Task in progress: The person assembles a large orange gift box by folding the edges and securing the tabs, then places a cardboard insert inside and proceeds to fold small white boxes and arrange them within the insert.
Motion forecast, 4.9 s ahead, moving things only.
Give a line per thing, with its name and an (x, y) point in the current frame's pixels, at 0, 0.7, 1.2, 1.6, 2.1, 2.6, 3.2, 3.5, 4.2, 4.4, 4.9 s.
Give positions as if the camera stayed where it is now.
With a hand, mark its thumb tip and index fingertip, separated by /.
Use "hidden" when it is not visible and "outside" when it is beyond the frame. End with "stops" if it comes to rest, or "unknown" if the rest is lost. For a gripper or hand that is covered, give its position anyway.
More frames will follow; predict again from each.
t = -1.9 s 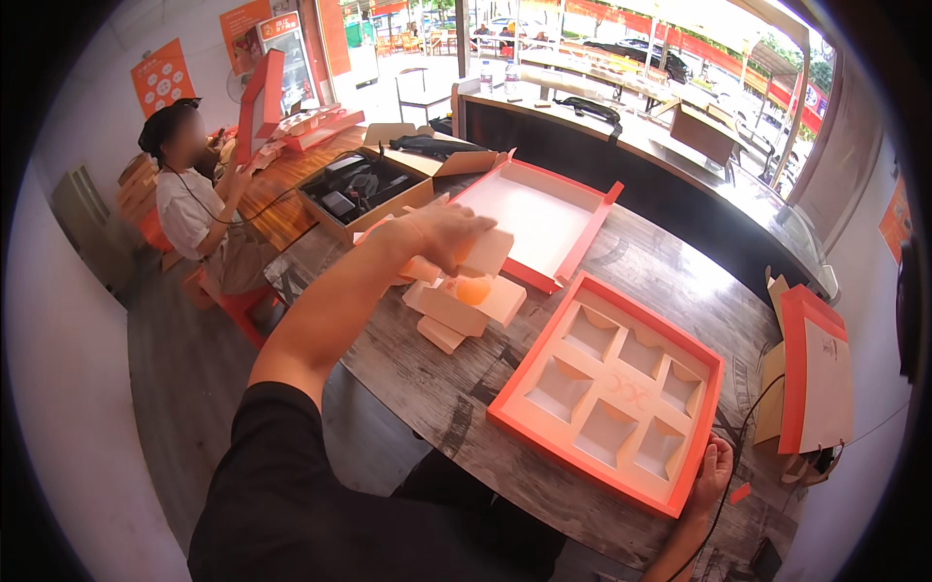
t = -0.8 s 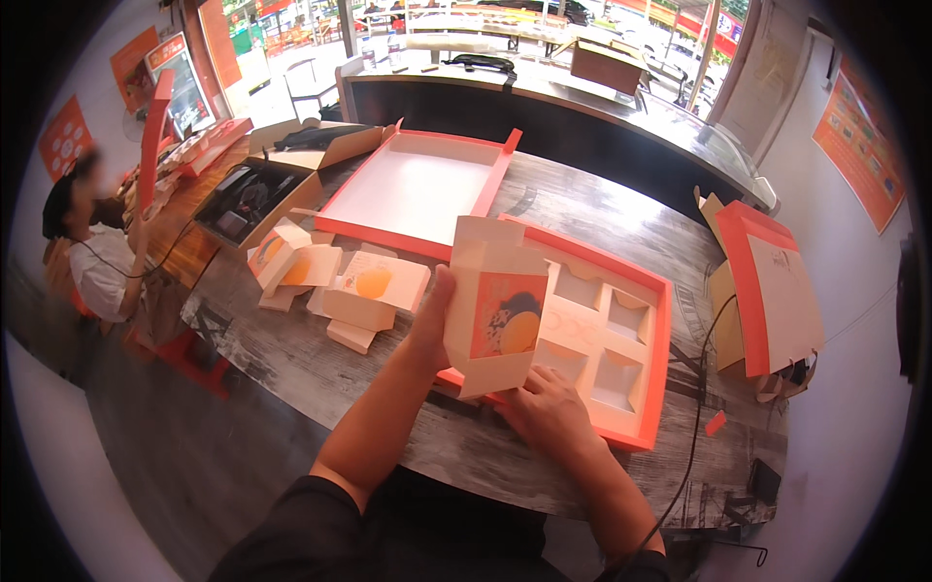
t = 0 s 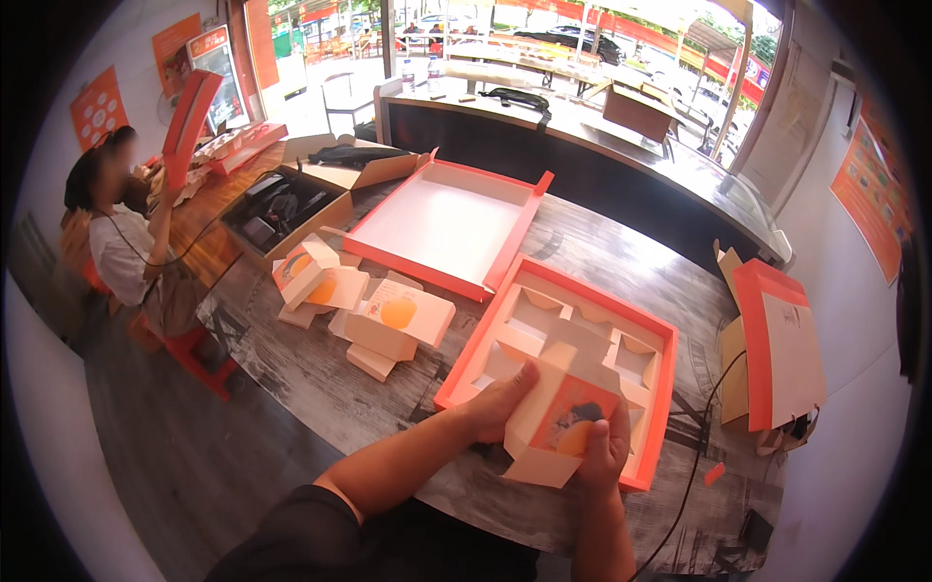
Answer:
small cream carton with orange moon print: (565, 415) (564, 425) (559, 433) (559, 435) (557, 444) (554, 445) (557, 451) (561, 452) (566, 457) stops
left hand: (539, 364)/(557, 379) (558, 414)/(563, 389) (553, 396)/(557, 400) (555, 398)/(563, 366) (561, 408)/(569, 386) (554, 405)/(560, 392) (565, 423)/(558, 398) (569, 431)/(568, 392) (567, 445)/(580, 395) (570, 449)/(588, 393) (569, 446)/(594, 409)
right hand: (597, 423)/(594, 384) (601, 422)/(598, 396) (603, 425)/(603, 400) (601, 423)/(609, 398) (597, 424)/(599, 411) (599, 428)/(598, 408) (599, 426)/(598, 419) (600, 427)/(602, 419) (606, 425)/(614, 424) stops

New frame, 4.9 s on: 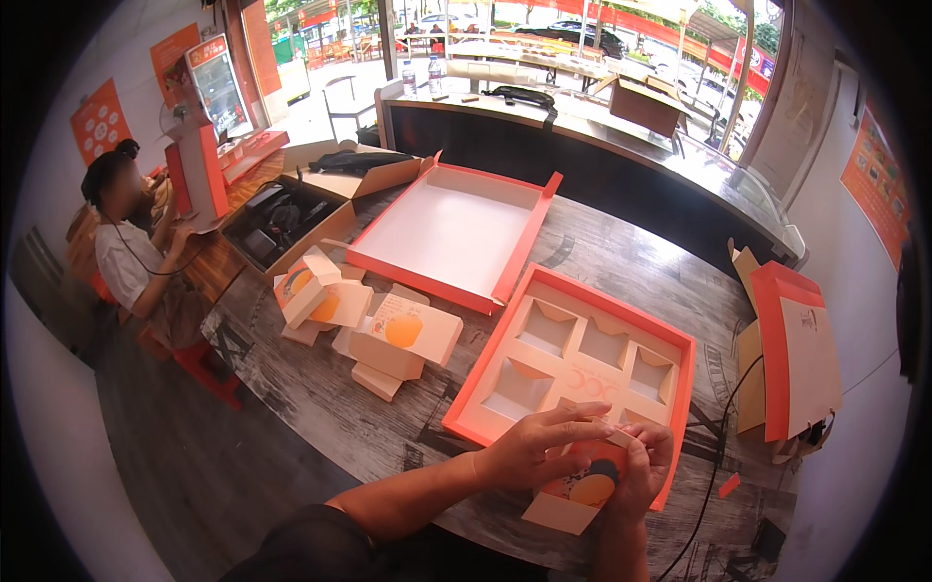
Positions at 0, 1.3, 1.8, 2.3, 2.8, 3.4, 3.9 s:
small cream carton with orange moon print: (582, 482) (573, 476) (565, 411) (586, 418) (589, 436) stops
left hand: (584, 468)/(610, 430) (582, 450)/(596, 419) (534, 386)/(527, 361) (543, 401)/(554, 373) (541, 443)/(578, 387) (539, 473)/(581, 384) (544, 439)/(580, 375)
right hand: (630, 444)/(638, 443) (624, 444)/(623, 441) (576, 462)/(611, 405) (614, 443)/(626, 411) (626, 452)/(617, 423) (631, 447)/(613, 428) (652, 443)/(619, 415)

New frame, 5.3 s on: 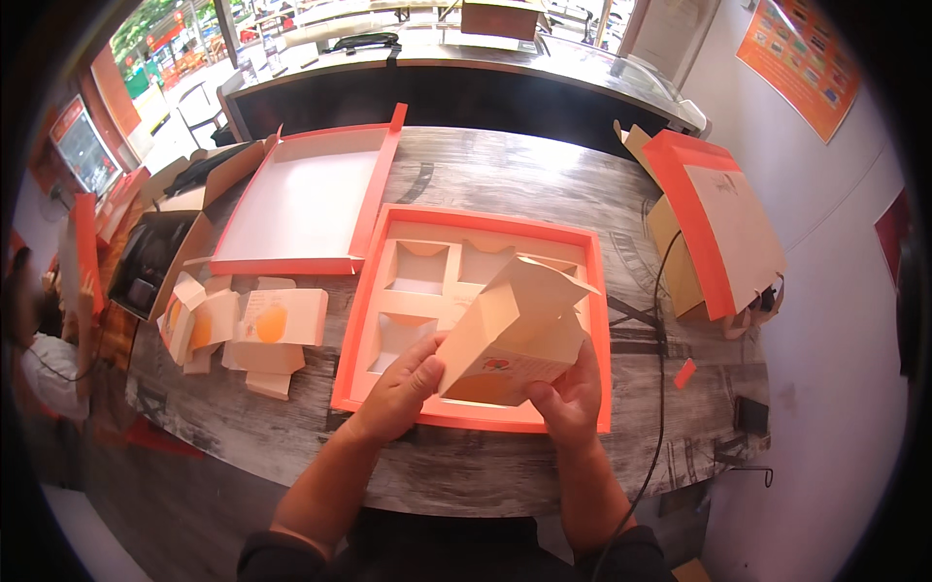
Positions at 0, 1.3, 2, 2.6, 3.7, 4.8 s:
small cream carton with orange moon print: (510, 335) (470, 383) (487, 385) (464, 381) (483, 386) (465, 376)
left hand: (437, 361)/(457, 326) (441, 363)/(440, 340) (476, 402)/(446, 350) (446, 358)/(433, 328) (488, 454)/(471, 318) (428, 391)/(447, 307)
right hand: (522, 380)/(548, 318) (491, 405)/(519, 348) (524, 382)/(530, 368) (482, 401)/(507, 372) (523, 371)/(530, 342) (472, 420)/(505, 331)

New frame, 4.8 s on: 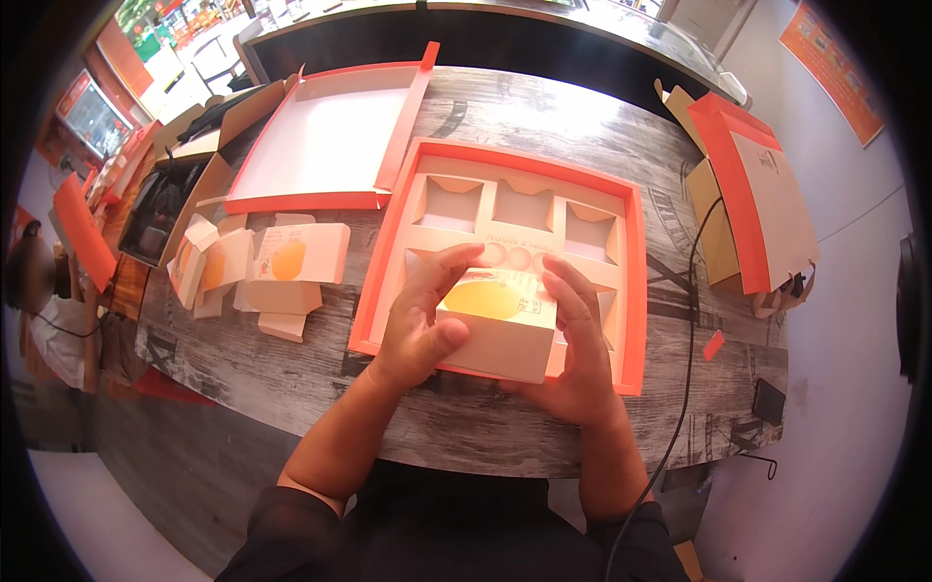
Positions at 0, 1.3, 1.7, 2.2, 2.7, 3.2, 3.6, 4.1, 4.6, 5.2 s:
small cream carton with orange moon print: (497, 320) (567, 316) (545, 351) (526, 332) (458, 199) (461, 204) (462, 205) (448, 207) stops
left hand: (458, 334)/(479, 245) (488, 349)/(491, 285) (481, 358)/(526, 327) (463, 337)/(497, 310) (423, 217)/(439, 174) (431, 214)/(446, 178) (438, 224)/(451, 187) (458, 261)/(467, 219) (295, 294)/(310, 213) (298, 302)/(313, 212)
right hand: (499, 370)/(542, 275) (592, 292)/(594, 262) (551, 304)/(540, 288) (518, 327)/(532, 267) (474, 384)/(481, 316) (469, 400)/(466, 335) (468, 416)/(459, 354) (492, 393)/(476, 365) (495, 395)/(485, 360) (492, 394)/(485, 352)

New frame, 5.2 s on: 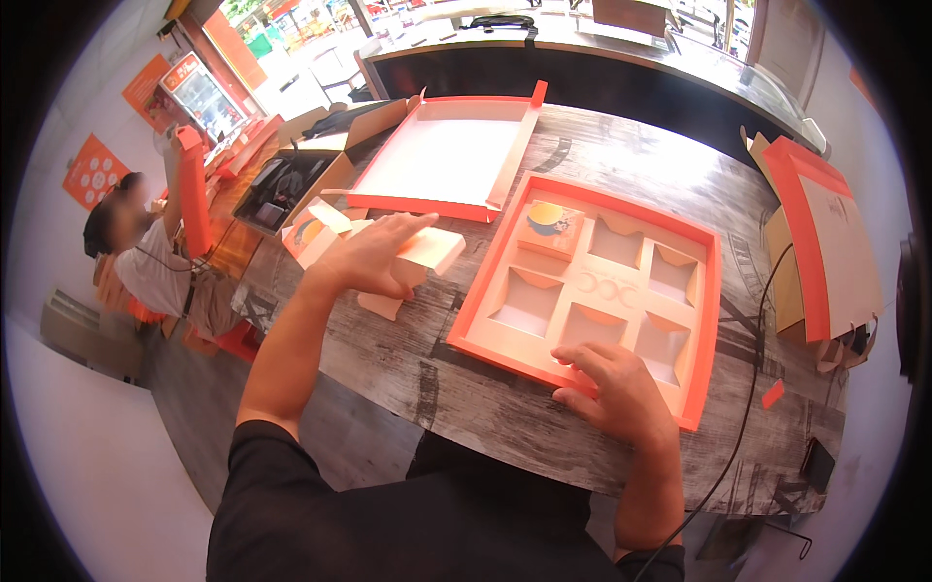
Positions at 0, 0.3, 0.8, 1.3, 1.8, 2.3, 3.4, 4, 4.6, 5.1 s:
small cream carton with orange moon print: (418, 255) (427, 241) (577, 314) (587, 333) (582, 353) (585, 352) (596, 378) (584, 377) (582, 378) (575, 360)
left hand: (406, 288)/(433, 214) (403, 269)/(441, 207) (533, 268)/(593, 253) (550, 293)/(576, 276) (561, 300)/(572, 302) (565, 302)/(574, 281) (593, 352)/(602, 295) (583, 335)/(603, 320) (587, 335)/(594, 318) (560, 293)/(575, 291)
right hand: (561, 396)/(563, 355) (557, 385)/(573, 324) (600, 349)/(625, 282) (604, 349)/(633, 291) (602, 357)/(625, 314) (607, 348)/(631, 309) (640, 337)/(647, 334) (635, 334)/(641, 334) (628, 338)/(629, 336) (622, 349)/(615, 306)

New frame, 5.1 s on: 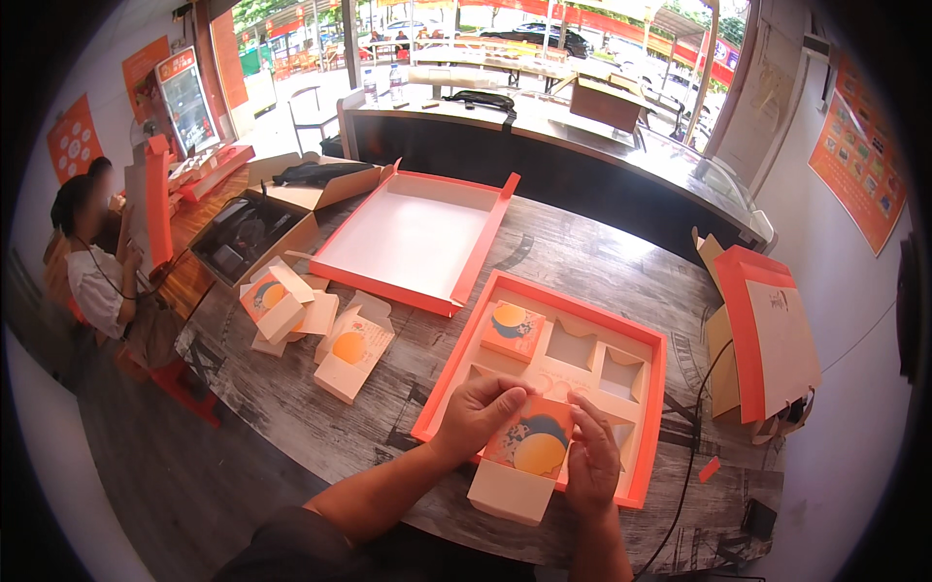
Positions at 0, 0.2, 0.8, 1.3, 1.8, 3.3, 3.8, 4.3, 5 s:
small cream carton with orange moon print: (527, 453) (524, 451) (559, 406) (556, 415) (551, 435) (538, 438) (535, 437) stops
left hand: (519, 394)/(531, 392) (515, 388)/(529, 392) (517, 422)/(529, 366) (537, 435)/(539, 391) (534, 431)/(536, 398) (532, 422)/(539, 389) (532, 426)/(541, 389) (528, 425)/(540, 390) (532, 414)/(544, 402)
right hand: (573, 444)/(569, 409) (564, 445)/(558, 409) (551, 451)/(576, 409) (556, 451)/(585, 411) (561, 449)/(591, 421) (563, 448)/(576, 435) (552, 448)/(570, 437) (549, 448)/(562, 433) (545, 446)/(561, 434)

